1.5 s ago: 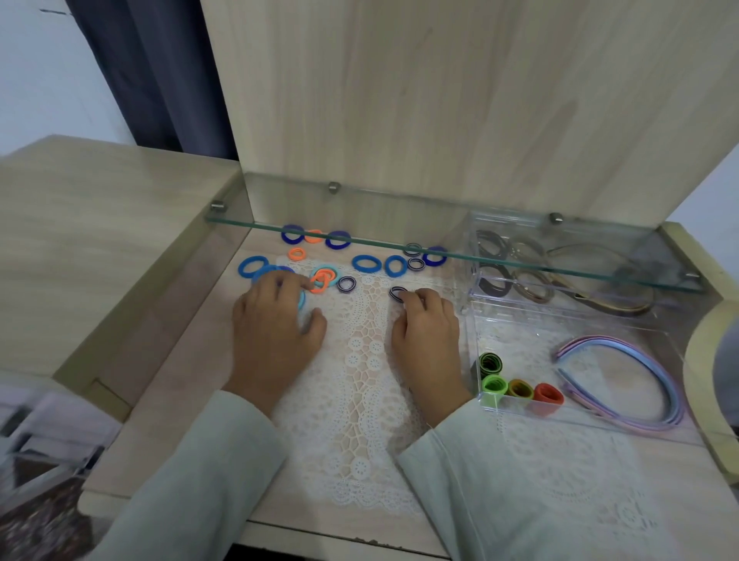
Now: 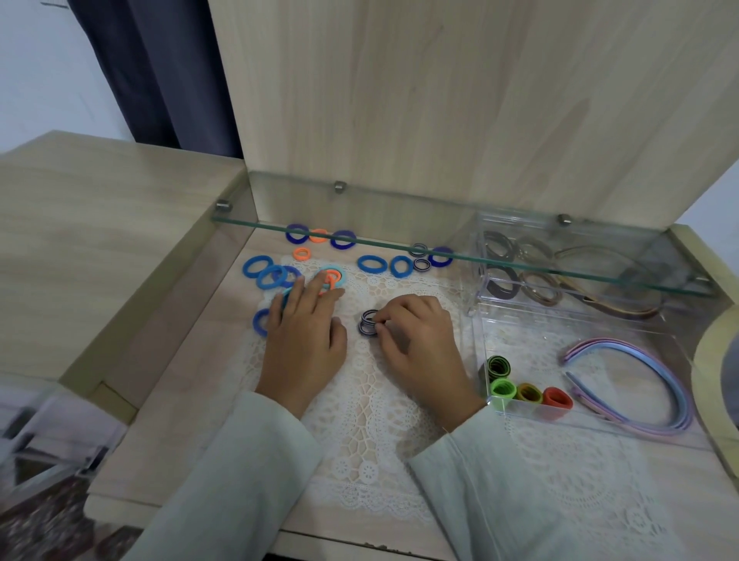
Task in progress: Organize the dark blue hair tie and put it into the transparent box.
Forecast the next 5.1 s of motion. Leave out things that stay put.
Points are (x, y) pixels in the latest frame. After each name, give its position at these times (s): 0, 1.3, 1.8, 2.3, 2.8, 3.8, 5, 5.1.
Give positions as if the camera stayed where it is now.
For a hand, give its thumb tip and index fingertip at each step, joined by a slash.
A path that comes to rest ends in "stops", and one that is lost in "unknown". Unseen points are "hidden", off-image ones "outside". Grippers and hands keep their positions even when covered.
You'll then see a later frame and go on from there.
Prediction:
dark blue hair tie: (420, 265) (420, 265) (415, 282) (383, 308) (370, 320) (370, 321) hidden hidden
dark blue hair tie: (419, 250) (419, 250) (419, 250) (419, 250) (419, 250) (418, 251) (378, 305) (377, 313)
left hand: (331, 321)/(337, 289) (333, 315)/(338, 274) (351, 329)/(360, 296) (351, 328)/(354, 289) (342, 326)/(349, 291) (337, 312)/(349, 284) (342, 320)/(351, 290) (342, 320)/(350, 291)
right hand: (381, 325)/(376, 321) (435, 285)/(433, 260) (424, 292)/(420, 290) (381, 314)/(384, 307) (368, 329)/(372, 311) (423, 268)/(421, 244) (377, 309)/(377, 305) (374, 318)/(374, 313)

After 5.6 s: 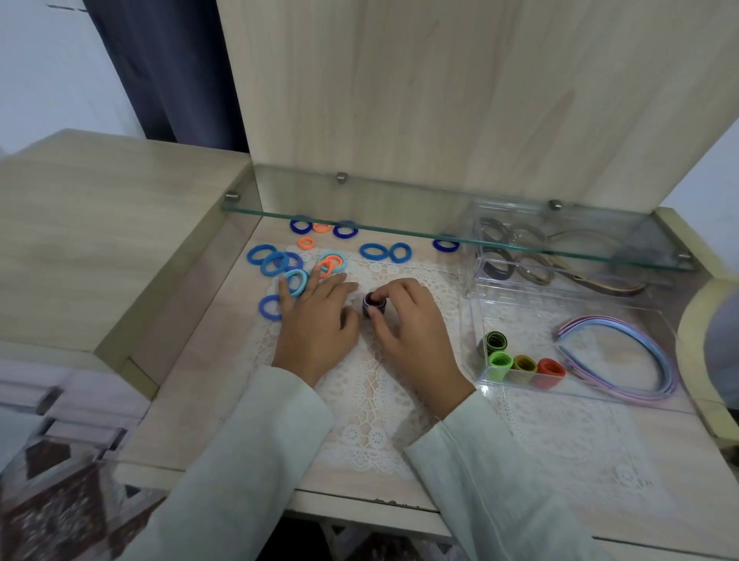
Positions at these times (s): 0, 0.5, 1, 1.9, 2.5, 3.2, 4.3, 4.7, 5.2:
stack of dark blue hair ties: (373, 307) (373, 306) (373, 307) (412, 302) (512, 300) (531, 332) (524, 349) (526, 348) (532, 350)
left hand: (347, 302)/(354, 275) (344, 306)/(357, 278) (347, 306)/(358, 276) (386, 321)/(422, 295) (469, 312)/(510, 291) (504, 319)/(539, 302) (492, 363)/(520, 333) (493, 359)/(518, 341) (497, 358)/(517, 347)
right hand: (373, 304)/(373, 300) (376, 321)/(372, 308) (371, 301)/(369, 299) (407, 307)/(404, 296) (509, 312)/(499, 295) (526, 340)/(515, 325) (540, 332)/(503, 341) (541, 332)/(504, 342) (564, 317)/(512, 334)

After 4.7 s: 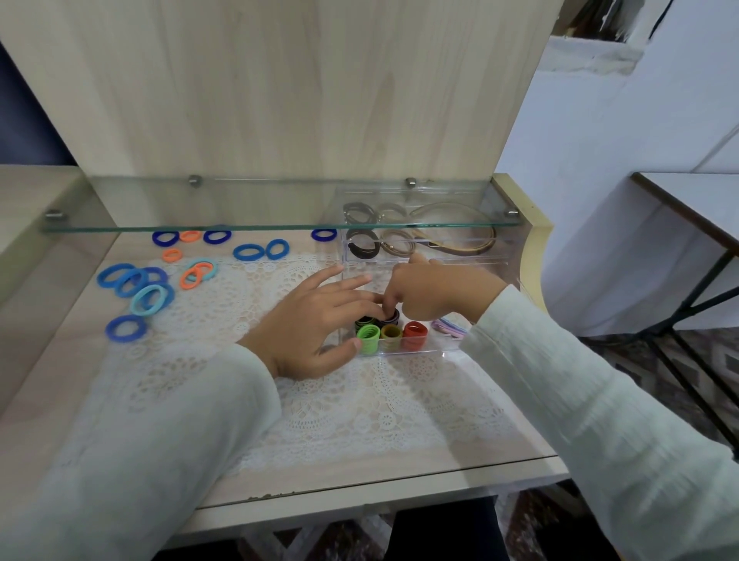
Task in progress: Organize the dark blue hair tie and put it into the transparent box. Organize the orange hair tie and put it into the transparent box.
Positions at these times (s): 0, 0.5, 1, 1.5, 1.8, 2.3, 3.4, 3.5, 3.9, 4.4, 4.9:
left hand: (359, 333)/(383, 312) (361, 331)/(383, 318) (381, 313)/(388, 296) (403, 335)/(381, 314) (401, 332)/(379, 314) (400, 335)/(379, 316) (388, 347)/(385, 286) (384, 348)/(379, 279) (345, 337)/(344, 277) (253, 306)/(232, 265) (201, 296)/(187, 272)
right hand: (401, 300)/(376, 316) (416, 282)/(377, 307) (412, 291)/(400, 309) (404, 279)/(394, 316) (407, 273)/(400, 315) (405, 271)/(396, 314) (397, 274)/(387, 306) (398, 272)/(386, 306) (384, 280)/(382, 287) (288, 285)/(293, 253) (241, 311)/(259, 275)

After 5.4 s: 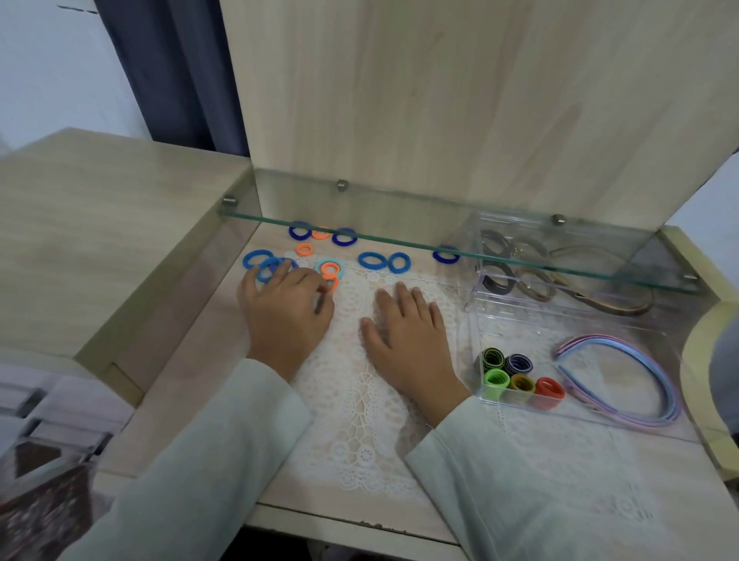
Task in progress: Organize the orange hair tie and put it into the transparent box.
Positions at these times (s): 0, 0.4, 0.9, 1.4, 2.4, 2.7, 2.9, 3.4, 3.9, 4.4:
orange hair tie: (329, 283) (333, 299) (343, 321) (342, 323) (342, 323) (342, 323) (342, 323) (342, 323) (342, 323) hidden
orange hair tie: (329, 270) (329, 270) (329, 270) (338, 265) (361, 262) (364, 283) (352, 302) (342, 319) (340, 319) hidden
orange hair tie: (304, 249) (304, 249) (304, 249) (304, 249) (321, 261) (320, 267) (321, 277) (323, 293) (328, 296) (342, 318)
left hand: (323, 291)/(319, 292) (329, 311)/(323, 308) (336, 326)/(337, 326) (306, 267)/(305, 255) (315, 259)/(308, 261) (314, 262)/(309, 265) (315, 277)/(312, 279) (317, 296)/(313, 296) (323, 299)/(320, 301) (345, 323)/(339, 310)
right hand: (369, 318)/(382, 286) (377, 298)/(380, 286) (346, 277)/(332, 268) (347, 277)/(342, 268) (360, 267)/(358, 267) (364, 290)/(362, 283) (348, 305)/(353, 290) (341, 324)/(337, 311) (346, 314)/(347, 294) (370, 303)/(361, 288)

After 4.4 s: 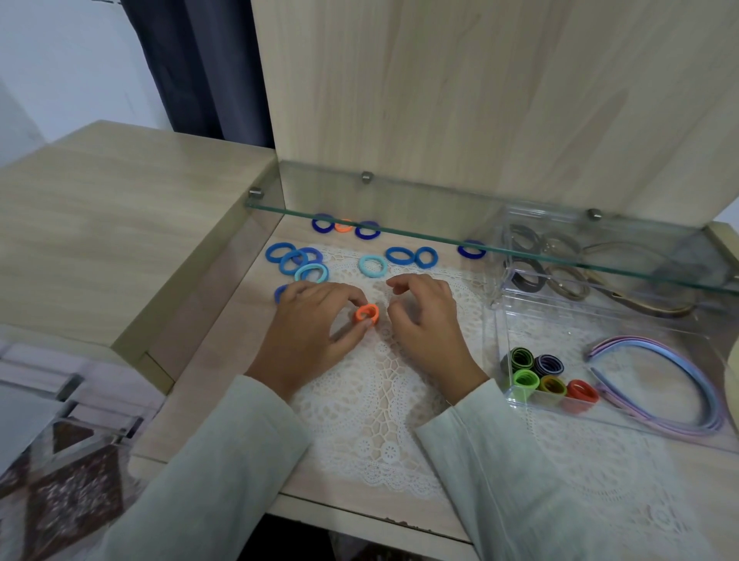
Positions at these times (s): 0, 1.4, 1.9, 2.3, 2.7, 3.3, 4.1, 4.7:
orange hair tie: (343, 226) (344, 225) (350, 233) (376, 238) (396, 279) (393, 297) (366, 309) hidden
left hand: (370, 318)/(363, 305) (328, 297)/(311, 257) (328, 296)/(313, 255) (327, 299)/(312, 258) (327, 301)/(312, 263) (325, 299)/(312, 260) (326, 298)/(313, 259) (340, 314)/(320, 248)
right hand: (395, 299)/(386, 283) (351, 225)/(350, 223) (360, 226)/(356, 224) (378, 251)/(380, 239) (400, 282)/(404, 281) (400, 299)/(404, 299) (369, 321)/(372, 311) (358, 317)/(364, 309)

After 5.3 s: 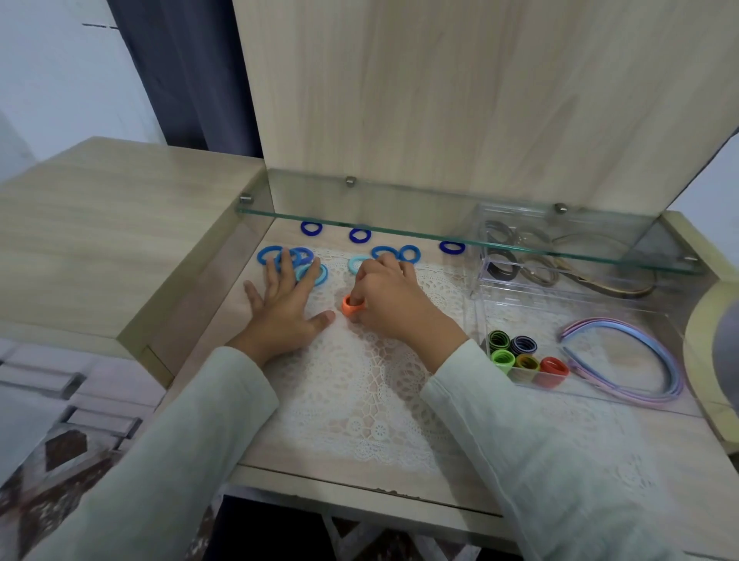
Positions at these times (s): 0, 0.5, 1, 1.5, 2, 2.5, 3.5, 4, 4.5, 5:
stack of orange hair ties: (351, 305) (356, 301) (422, 280) (524, 299) (550, 332) (543, 346) (547, 354) stops
left hand: (335, 309)/(315, 255) (333, 313)/(345, 256) (402, 301)/(429, 265) (502, 320)/(534, 290) (504, 324)/(551, 300) (498, 318)/(537, 305) (523, 335)/(558, 348) (518, 340)/(559, 352) (534, 329)/(555, 333) (524, 328)/(552, 337)
right hand: (342, 303)/(351, 300) (347, 302)/(352, 300) (416, 289)/(415, 277) (519, 310)/(514, 293) (548, 345)/(542, 325) (570, 344)/(532, 337) (575, 344)/(538, 344) (595, 334)/(542, 340) (585, 356)/(561, 367) (573, 350)/(547, 355)

